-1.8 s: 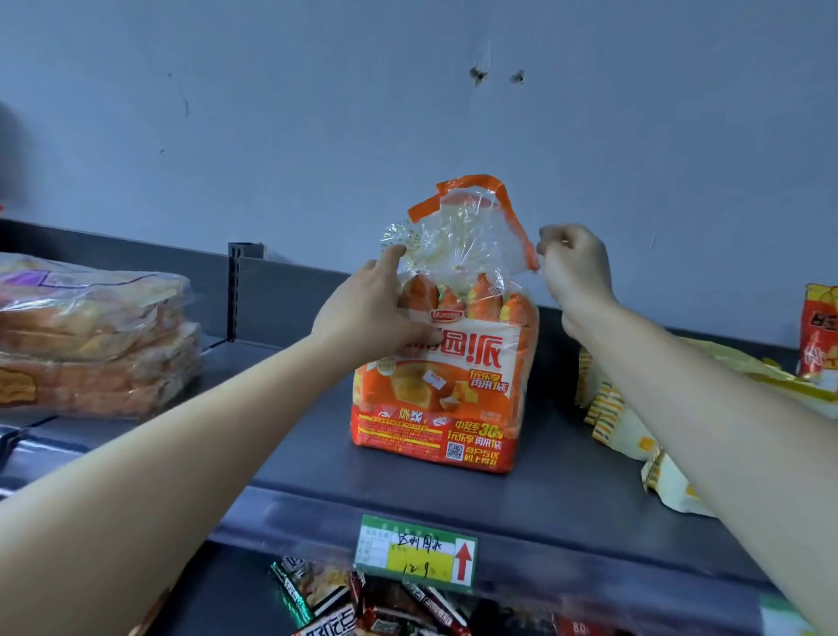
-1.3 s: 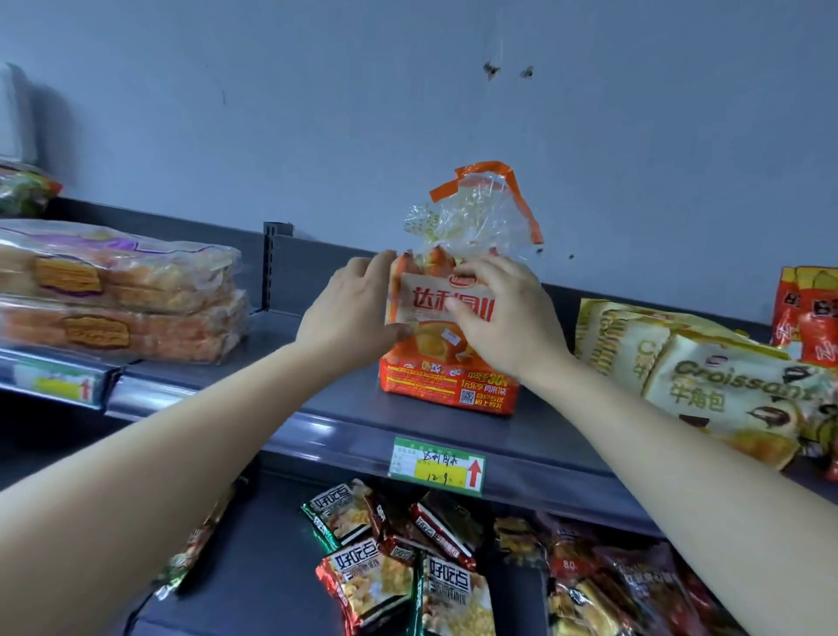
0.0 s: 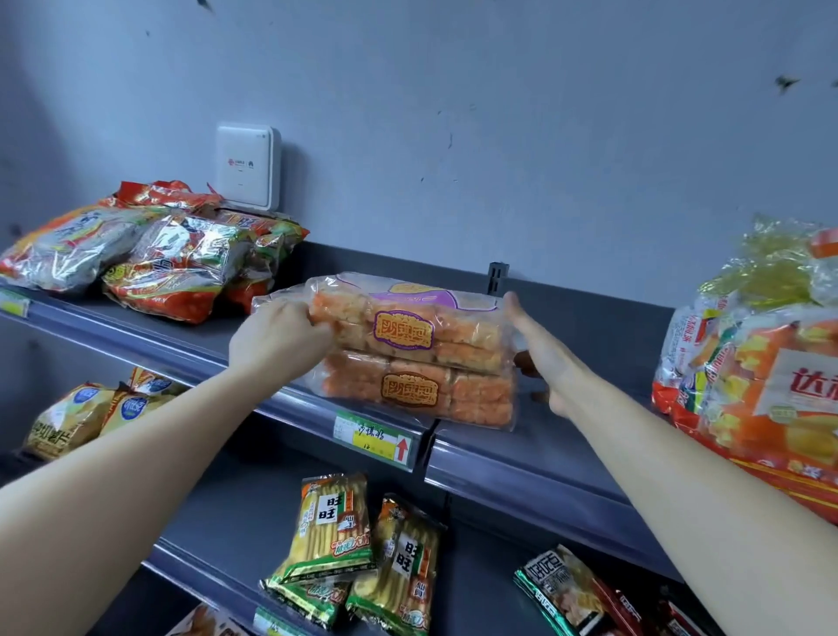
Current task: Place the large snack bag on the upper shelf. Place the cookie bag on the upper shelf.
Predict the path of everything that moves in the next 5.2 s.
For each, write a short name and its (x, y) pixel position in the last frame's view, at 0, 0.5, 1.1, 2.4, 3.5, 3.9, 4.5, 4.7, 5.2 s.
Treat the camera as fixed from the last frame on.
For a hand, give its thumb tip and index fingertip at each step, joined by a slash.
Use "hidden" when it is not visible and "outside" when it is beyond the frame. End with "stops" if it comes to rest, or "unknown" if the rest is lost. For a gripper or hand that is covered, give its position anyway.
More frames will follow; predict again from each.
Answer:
purple-label sachima pack: (409, 319) (464, 283) (488, 323) (476, 280) stops
red-label sachima pack: (412, 387) (412, 387) (412, 387) (467, 334) (482, 332) (470, 330) stops
purple-label sachima pack: (281, 300) (281, 300) (281, 300) (281, 300) (301, 312) (278, 307) (290, 319) (300, 318) (401, 339)
left hand: (317, 322)/(309, 336) (410, 281)/(398, 275) (437, 321)/(445, 324) (467, 318)/(464, 281) (351, 301)/(326, 303) (291, 305)/(260, 309) (291, 314)/(265, 342) (297, 324)/(269, 343) (369, 330)/(371, 271)
right hand: (503, 297)/(486, 332) (531, 319)/(537, 282) (537, 353)/(537, 332) (555, 337)/(556, 334) (412, 326)/(420, 286) (291, 320)/(328, 320) (308, 311)/(340, 330) (325, 324)/(348, 310) (460, 349)/(438, 292)

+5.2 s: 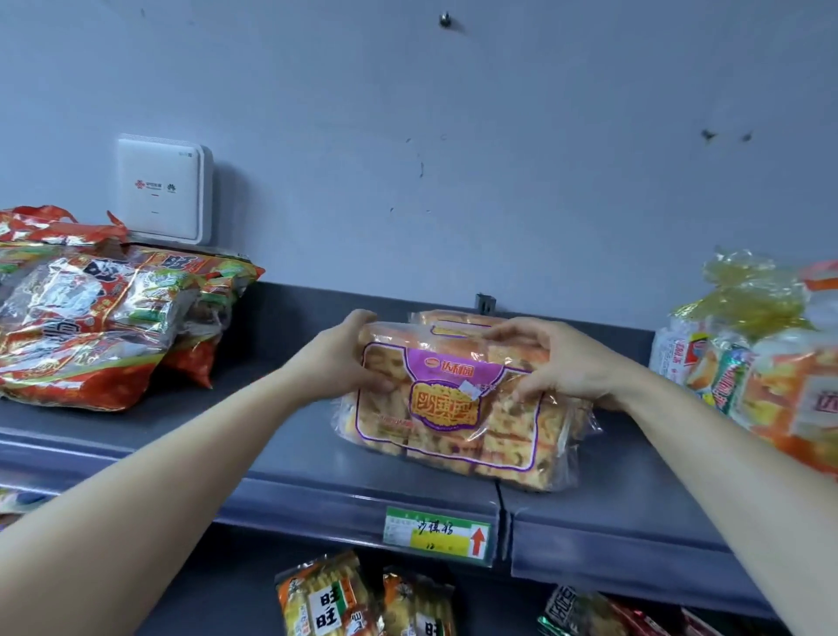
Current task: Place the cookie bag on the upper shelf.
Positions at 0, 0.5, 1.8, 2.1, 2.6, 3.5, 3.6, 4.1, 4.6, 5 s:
purple-label sachima pack: (452, 404) (518, 402) (485, 395) (465, 392) (463, 391) (424, 366) stops
red rice cracker bag: (85, 330) (85, 330) (85, 330) (85, 330) (85, 330) (97, 330) (91, 328) (120, 327) (144, 333) (164, 329)
red rice cracker bag: (209, 302) (209, 302) (209, 302) (209, 302) (209, 302) (209, 302) (209, 302) (209, 302) (189, 256) (223, 252)
left hand: (392, 393)/(376, 319) (468, 381)/(442, 334) (426, 418)/(431, 352) (407, 409)/(410, 351) (400, 411)/(392, 354) (36, 356)/(37, 312) (28, 361)/(22, 308) (83, 349)/(9, 253) (93, 360)/(16, 252) (123, 351)/(40, 244)
right hand: (513, 405)/(480, 343) (549, 393)/(558, 334) (582, 370)/(522, 363) (553, 365)/(503, 358) (522, 347)/(556, 318) (161, 343)/(190, 316) (122, 331)/(172, 321) (151, 320)/(167, 299) (222, 297)/(212, 302) (239, 289)/(227, 286)

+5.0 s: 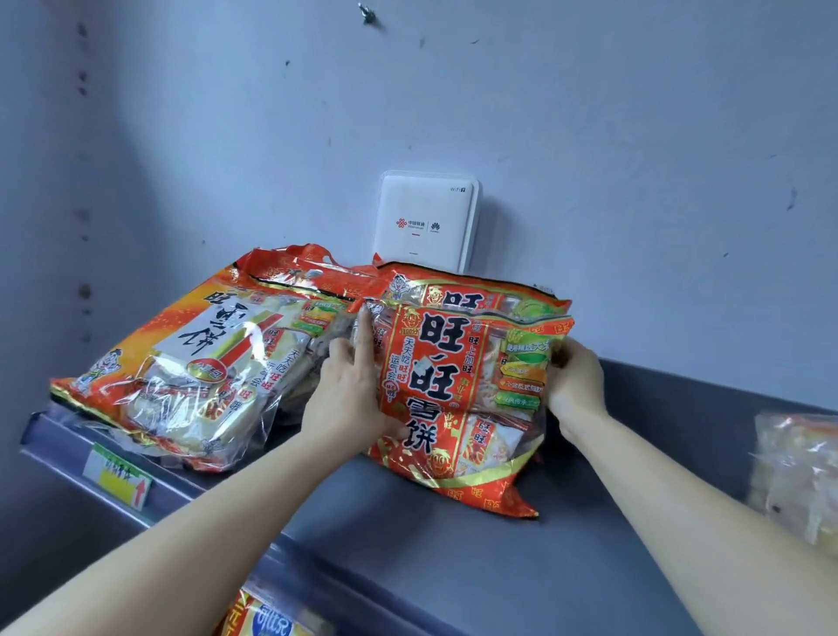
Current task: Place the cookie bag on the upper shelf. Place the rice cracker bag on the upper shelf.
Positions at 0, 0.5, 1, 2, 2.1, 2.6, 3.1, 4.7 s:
red rice cracker bag: (452, 404) (451, 396) (438, 399) (377, 383) (377, 383) (377, 383) (377, 383) (414, 377)
red rice cracker bag: (469, 296) (454, 296) (544, 318) stops
large orange rice cracker bag: (216, 361) (216, 361) (202, 347) (253, 377) (252, 376) (285, 311) (300, 315) (278, 304)
left hand: (415, 431)/(356, 301) (419, 429)/(363, 303) (351, 363)/(318, 293) (229, 321)/(214, 277) (223, 321)/(216, 276) (267, 287)/(214, 214) (281, 296)/(230, 242) (349, 389)/(358, 290)
right hand: (535, 360)/(528, 356) (448, 334)/(477, 297) (380, 332)/(402, 282) (320, 294)/(348, 286) (326, 288)/(347, 278) (332, 210)/(348, 209) (325, 245)/(383, 189) (382, 366)/(406, 295)

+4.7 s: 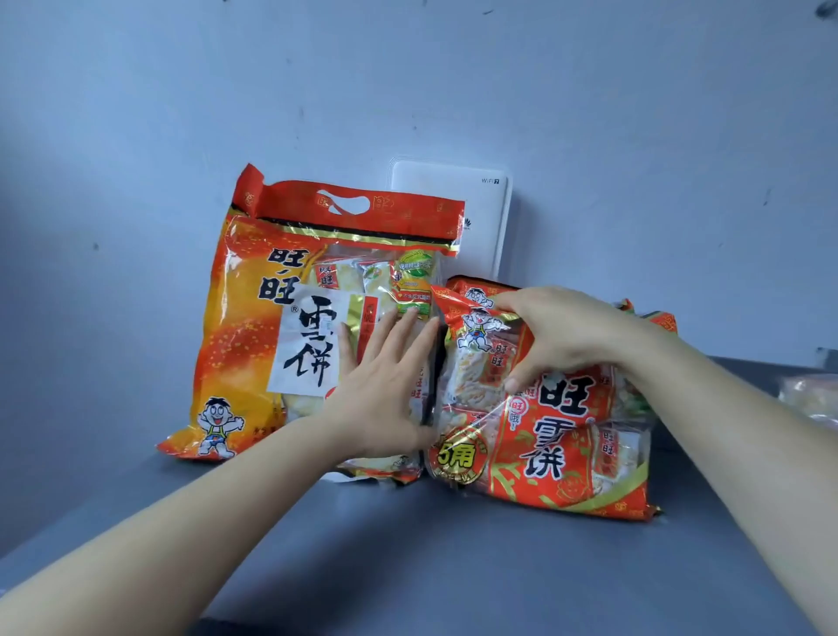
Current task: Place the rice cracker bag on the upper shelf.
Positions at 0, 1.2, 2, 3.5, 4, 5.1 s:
yellow potato chip bag: hidden outside outside (382, 620) (427, 577) (440, 579)
left hand: (446, 430)/(433, 307) (468, 610)/(433, 530) outside outside outside outside
right hand: (500, 398)/(485, 308) outside/(551, 559) outside outside outside/(438, 630) outside/(366, 624)

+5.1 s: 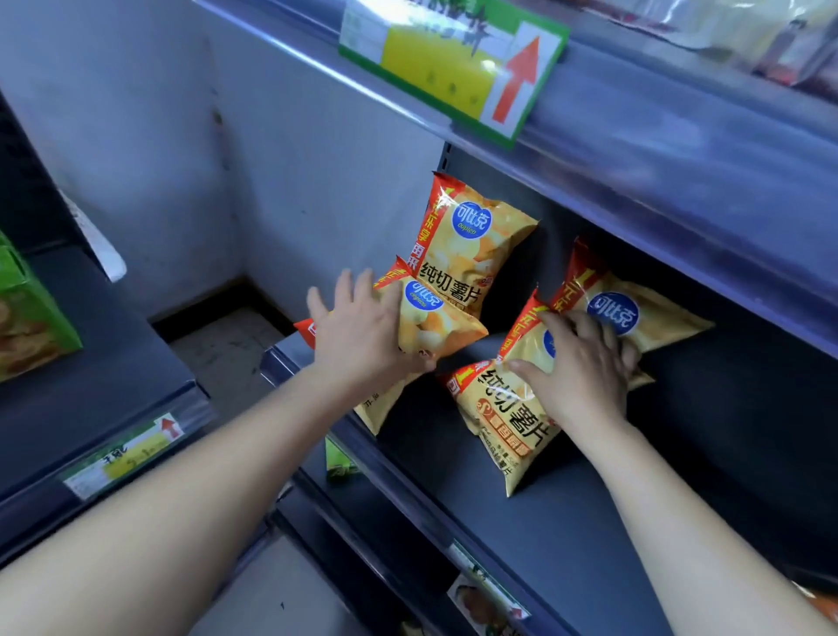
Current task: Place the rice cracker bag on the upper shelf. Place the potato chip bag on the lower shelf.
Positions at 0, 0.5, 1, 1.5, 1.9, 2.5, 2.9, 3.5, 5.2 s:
yellow potato chip bag: (537, 393) (560, 404) (607, 392) (597, 387) (608, 390) (637, 419) (681, 441) (669, 458) (669, 458)
yellow potato chip bag: (399, 338) (443, 359) (484, 344) (483, 338) (470, 356) (470, 356) (470, 356) (467, 348) (536, 351)
yellow potato chip bag: (622, 319) (622, 319) (622, 319) (622, 319) (622, 319) (677, 347) (742, 379) (818, 415) (818, 415)
left hand: (434, 357)/(400, 278) (445, 389)/(405, 333) (487, 386)/(446, 341) (482, 376)/(434, 294) (562, 412)/(549, 335) (608, 458)/(577, 373) (650, 477)/(609, 368) (487, 367)/(443, 280) (524, 395)/(500, 327)
right hand: (508, 358)/(544, 302) (557, 373)/(665, 357) (602, 398)/(712, 359) (568, 438)/(627, 377) (583, 434)/(640, 378) (711, 368)/(710, 346) (783, 386)/(763, 383) (523, 295)/(542, 265) unknown

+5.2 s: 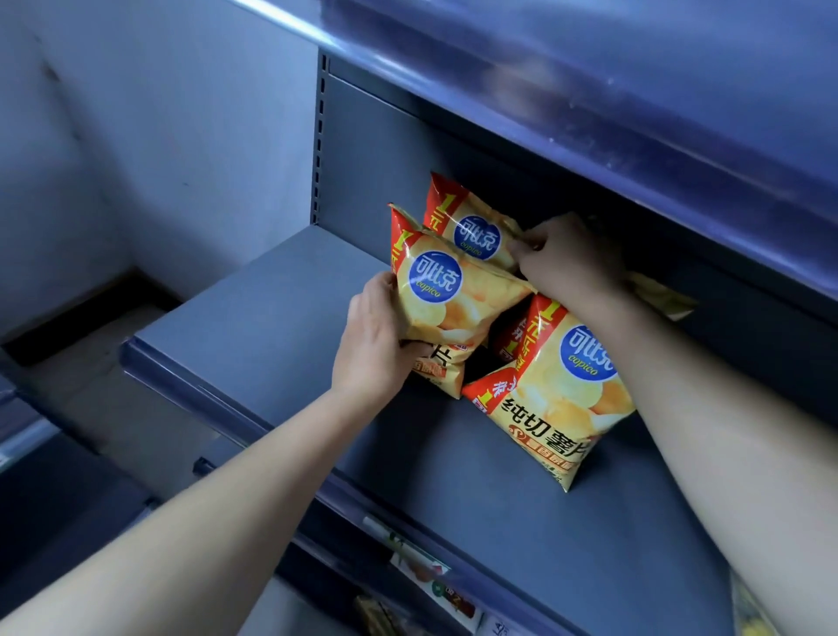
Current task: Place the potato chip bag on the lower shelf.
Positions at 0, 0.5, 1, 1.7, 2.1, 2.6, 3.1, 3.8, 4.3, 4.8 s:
yellow potato chip bag: (566, 387) (566, 387) (575, 392) (583, 403) stops
yellow potato chip bag: (443, 304) (433, 302) (426, 299) (400, 302) stops
yellow potato chip bag: (655, 302) (655, 302) (676, 328) (666, 341) stops
bunch of senbei cracker packs: (749, 610) (749, 610) (749, 610) (768, 583) (805, 616) (805, 585) (834, 534) outside (822, 489) (825, 489)
left hand: (428, 349)/(395, 281) (435, 354)/(382, 255) (489, 401)/(460, 323) outside/(758, 601) outside outside/(811, 586) outside/(834, 530) (824, 533)/(810, 489) (783, 539)/(770, 471) (772, 553)/(743, 480)

